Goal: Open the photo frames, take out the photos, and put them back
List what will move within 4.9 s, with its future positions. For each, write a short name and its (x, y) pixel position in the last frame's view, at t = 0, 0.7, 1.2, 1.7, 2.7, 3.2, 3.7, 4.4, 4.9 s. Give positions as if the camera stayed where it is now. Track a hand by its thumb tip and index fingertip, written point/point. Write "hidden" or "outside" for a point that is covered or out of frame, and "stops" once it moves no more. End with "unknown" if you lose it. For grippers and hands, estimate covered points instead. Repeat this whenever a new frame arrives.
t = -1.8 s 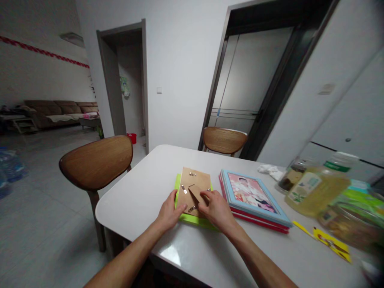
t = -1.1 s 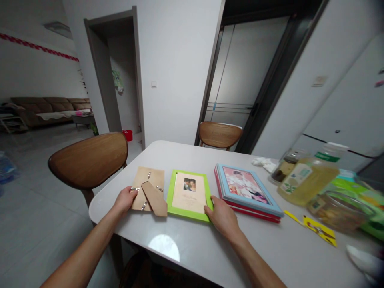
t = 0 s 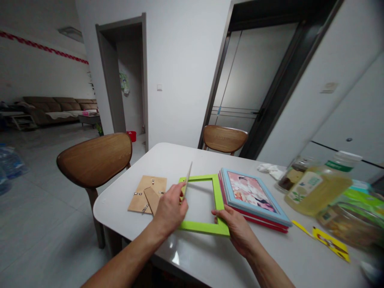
green photo frame: (203, 204) (198, 213) (199, 213) (199, 213) (199, 213) (199, 213) (199, 213) (199, 213) (191, 205)
brown backing board with stand: (148, 195) (148, 195) (148, 195) (148, 195) (148, 195) (148, 196) (151, 189) (194, 205) (190, 203)
photo with beige paper back: (187, 181) (170, 202) (170, 187) (184, 193) (197, 208) (198, 209) (198, 209) hidden hidden
left hand: (182, 201)/(187, 185) (159, 218)/(158, 201) (161, 205)/(171, 193) (171, 197)/(173, 192) (187, 231)/(189, 227) (141, 218)/(138, 201) (150, 209)/(148, 193) (188, 222)/(189, 221) (191, 240)/(186, 228)
right hand: (215, 211)/(212, 210) (220, 222)/(221, 216) (216, 216)/(217, 204) (195, 203)/(189, 197) (207, 203)/(210, 202) (161, 217)/(163, 204) (164, 202)/(163, 193) (205, 228)/(204, 217) (196, 231)/(189, 222)

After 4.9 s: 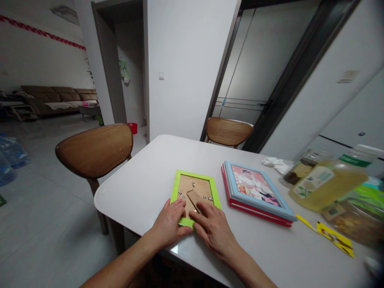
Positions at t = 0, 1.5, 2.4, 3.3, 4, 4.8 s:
green photo frame: (196, 198) (190, 198) (193, 196) (215, 186) (184, 208) (190, 205)
brown backing board with stand: (194, 196) (193, 201) (194, 195) (203, 182) (185, 200) (188, 202)
left hand: (192, 231)/(188, 219) (190, 234)/(187, 212) (191, 233)/(186, 220) (197, 210)/(194, 211) (195, 232)/(203, 221) (194, 241)/(199, 242)
right hand: (198, 223)/(191, 214) (190, 178)/(191, 181) (180, 198)/(181, 202) (202, 200)/(195, 192) (214, 189)/(194, 193) (205, 200)/(202, 201)

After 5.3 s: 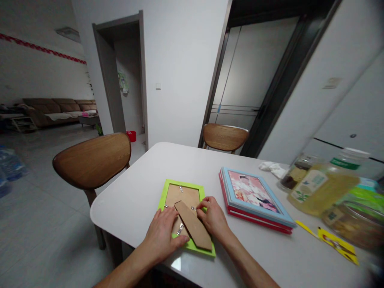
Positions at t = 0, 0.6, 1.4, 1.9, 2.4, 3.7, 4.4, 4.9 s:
green photo frame: (185, 216) (184, 214) (184, 213) (188, 210) (169, 194) (242, 184) (198, 167) (206, 161)
photo with beige paper back: hidden hidden hidden hidden (171, 193) (241, 182) (199, 166) (208, 161)
light blue photo frame: (254, 194) (254, 194) (254, 194) (254, 194) (254, 194) (242, 204) (197, 181) hidden
red photo frame: (254, 218) (254, 218) (254, 218) (254, 218) (254, 218) (243, 212) (198, 187) (201, 187)
left hand: (185, 238)/(182, 212) (205, 233)/(204, 215) (185, 218)/(184, 200) (183, 250)/(170, 206) (162, 191)/(154, 175) (214, 186)/(213, 181) (179, 183)/(177, 177) (226, 179)/(205, 146)
right hand: (200, 208)/(198, 210) (204, 207)/(200, 207) (206, 211)/(208, 201) (207, 211)/(202, 202) (182, 211)/(184, 199) (259, 195)/(251, 188) (225, 181)/(223, 176) (222, 178)/(230, 148)

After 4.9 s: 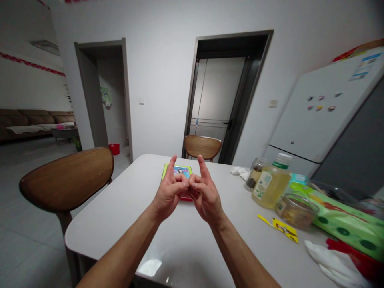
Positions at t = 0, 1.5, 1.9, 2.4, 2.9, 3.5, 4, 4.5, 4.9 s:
green photo frame: (178, 171) (209, 220) (187, 232) (183, 236) (177, 233) (179, 232) (177, 233) (179, 235) (179, 216)
brown backing board with stand: hidden (229, 226) (200, 230) (181, 229) (172, 228) (175, 225) (174, 229) (176, 231) (176, 214)
left hand: (191, 185)/(178, 159) (180, 263)/(190, 235) (185, 270)/(205, 252) (170, 247)/(165, 220) (162, 240)/(161, 217) (158, 238)/(160, 217) (157, 239)/(159, 217) (158, 237)/(159, 216) (163, 223)/(164, 204)
right hand: (190, 185)/(197, 159) (209, 206)/(204, 197) (201, 226)/(199, 217) (199, 229)/(195, 217) (185, 233)/(182, 224) (164, 224)/(164, 226) (177, 206)/(175, 206) (178, 211)/(175, 203) (185, 229)/(184, 217)

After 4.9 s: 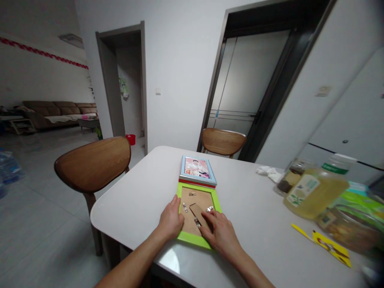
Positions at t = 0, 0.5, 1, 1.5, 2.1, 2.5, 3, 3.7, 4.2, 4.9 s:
green photo frame: (198, 213) (202, 222) (202, 222) (207, 222) (210, 226) (205, 225) stops
brown backing board with stand: (197, 211) (197, 204) (159, 200) (145, 207) stops
photo with beige paper back: hidden hidden (200, 215) (205, 219) (176, 207) (173, 215) (173, 213) (205, 219) stops
left hand: (180, 216)/(181, 198) (183, 205)/(180, 193) (147, 195)/(147, 198) (163, 212)/(163, 199) (162, 212)/(162, 194) (154, 226)/(158, 213) (169, 234)/(181, 220) (187, 222)/(183, 208) (189, 257)/(191, 231) (198, 262)/(201, 242)
right hand: (203, 226)/(202, 213) (206, 223)/(201, 211) (210, 217)/(210, 206) (227, 220)/(228, 207) (226, 220)/(229, 207) (228, 226)/(230, 215) (227, 228)/(227, 219) (221, 215)/(215, 205) (218, 211)/(211, 202) (216, 217)/(218, 216)

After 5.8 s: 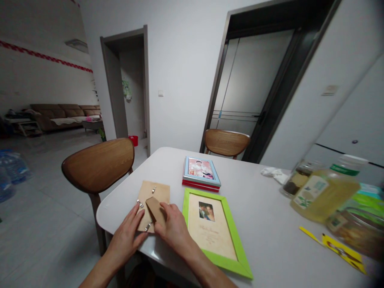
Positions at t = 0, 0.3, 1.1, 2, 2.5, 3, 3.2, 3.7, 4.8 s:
green photo frame: (211, 226) (211, 226) (207, 219) stops
brown backing board with stand: (152, 206) (192, 209) (207, 215) (204, 215) (202, 214) (201, 217) stops
left hand: (144, 228)/(145, 209) (183, 233)/(183, 212) (198, 261)/(198, 244) (197, 255)/(195, 242) (195, 256)/(196, 241) (195, 255)/(195, 242) (195, 256)/(195, 243) (195, 255)/(197, 243) (195, 255)/(197, 240)
right hand: (160, 223)/(160, 202) (209, 230)/(203, 216) (212, 246)/(203, 237) (216, 221)/(217, 218) (198, 220)/(194, 213) (199, 212)/(193, 206) (202, 198)/(199, 198) (205, 195)/(204, 197) (198, 192)/(201, 191)

